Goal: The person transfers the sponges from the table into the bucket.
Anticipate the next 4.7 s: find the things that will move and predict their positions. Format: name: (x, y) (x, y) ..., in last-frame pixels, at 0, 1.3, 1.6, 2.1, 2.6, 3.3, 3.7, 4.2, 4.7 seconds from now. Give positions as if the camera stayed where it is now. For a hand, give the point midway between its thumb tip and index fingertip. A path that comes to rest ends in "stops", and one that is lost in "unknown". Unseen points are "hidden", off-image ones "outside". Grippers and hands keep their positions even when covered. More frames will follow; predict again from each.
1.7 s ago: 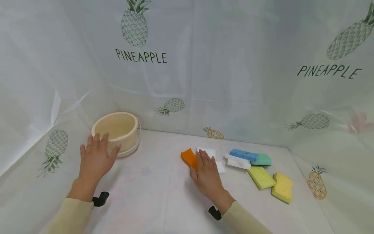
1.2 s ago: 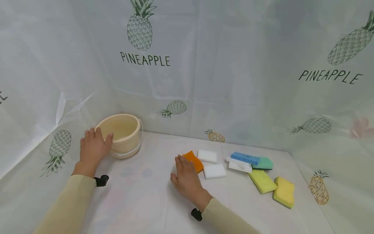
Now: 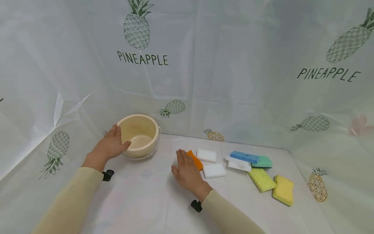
cream plastic bucket: (139, 136) (161, 142) (163, 141) (166, 145) (172, 164) (177, 179) stops
left hand: (122, 135) (149, 138) (151, 133) (154, 137) (162, 156) (164, 171) stops
right hand: (175, 160) (177, 140) (178, 142) (181, 140) (189, 151) (196, 170) (196, 169) (196, 170) (210, 164)

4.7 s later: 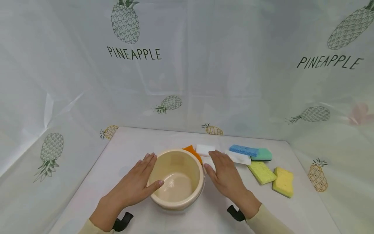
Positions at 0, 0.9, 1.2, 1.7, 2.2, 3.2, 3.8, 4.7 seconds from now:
white rectangular sponge: (207, 162) (207, 162) (211, 164) (211, 164) (211, 163) (203, 144) (177, 163) (177, 178)
right hand: (208, 161) (225, 160) (221, 163) (220, 165) (221, 164) (215, 148) (187, 166) (186, 172)

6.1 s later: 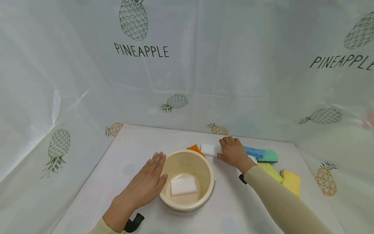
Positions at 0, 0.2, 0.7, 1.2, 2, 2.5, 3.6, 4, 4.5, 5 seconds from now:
white rectangular sponge: (210, 150) (210, 150) (209, 150) (211, 147) (215, 143) (215, 142) (189, 160) (185, 166) (183, 181) (184, 182)
right hand: (222, 149) (220, 150) (218, 152) (220, 150) (226, 148) (225, 147) (198, 164) (194, 170) (194, 169) (201, 163)

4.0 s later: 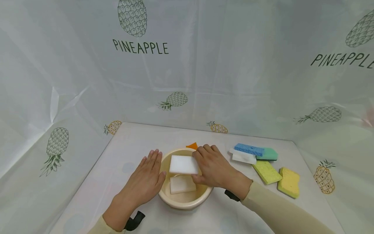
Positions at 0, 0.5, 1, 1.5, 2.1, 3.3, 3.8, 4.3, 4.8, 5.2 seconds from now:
white rectangular sponge: (185, 164) (183, 179) stops
white rectangular sponge: (244, 157) (244, 157) (244, 157) (244, 157) (244, 157) (236, 161) (237, 162) stops
blue sponge: (249, 150) (249, 150) (249, 150) (249, 150) (249, 150) (248, 157) (243, 155) stops
right hand: (193, 168) (194, 167) (201, 161) (229, 145) (251, 156) (241, 176) (247, 171) (249, 170) (250, 173) (250, 174)

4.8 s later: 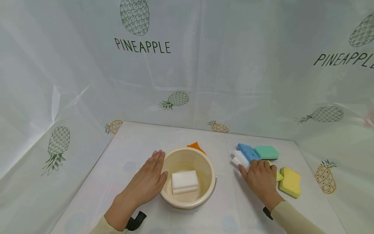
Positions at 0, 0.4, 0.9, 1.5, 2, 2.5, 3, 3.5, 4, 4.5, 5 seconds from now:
white rectangular sponge: (241, 160) (241, 161) (239, 161) (233, 160) (224, 151) (198, 155) (187, 165) (184, 176) stops
blue sponge: (248, 153) (248, 154) (242, 149) (238, 151) stops
right hand: (251, 172) (252, 173) (250, 169) (245, 168) (236, 157) (209, 158) (195, 166) (195, 167) (211, 156) (243, 158) (254, 168)

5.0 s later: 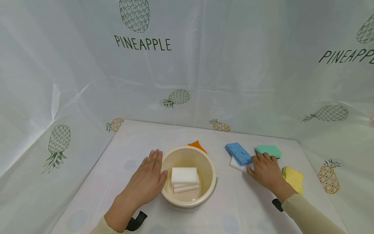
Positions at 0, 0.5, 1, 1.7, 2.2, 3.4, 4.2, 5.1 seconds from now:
white rectangular sponge: (241, 165) (242, 165) (243, 163) (240, 166) (238, 166) (232, 145) (186, 163) (186, 172)
blue sponge: (239, 153) (239, 153) (239, 151) (236, 154) (232, 157) (222, 144) stops
right hand: (255, 168) (255, 170) (253, 168) (249, 167) (246, 166) (243, 149) (195, 165) (206, 155)

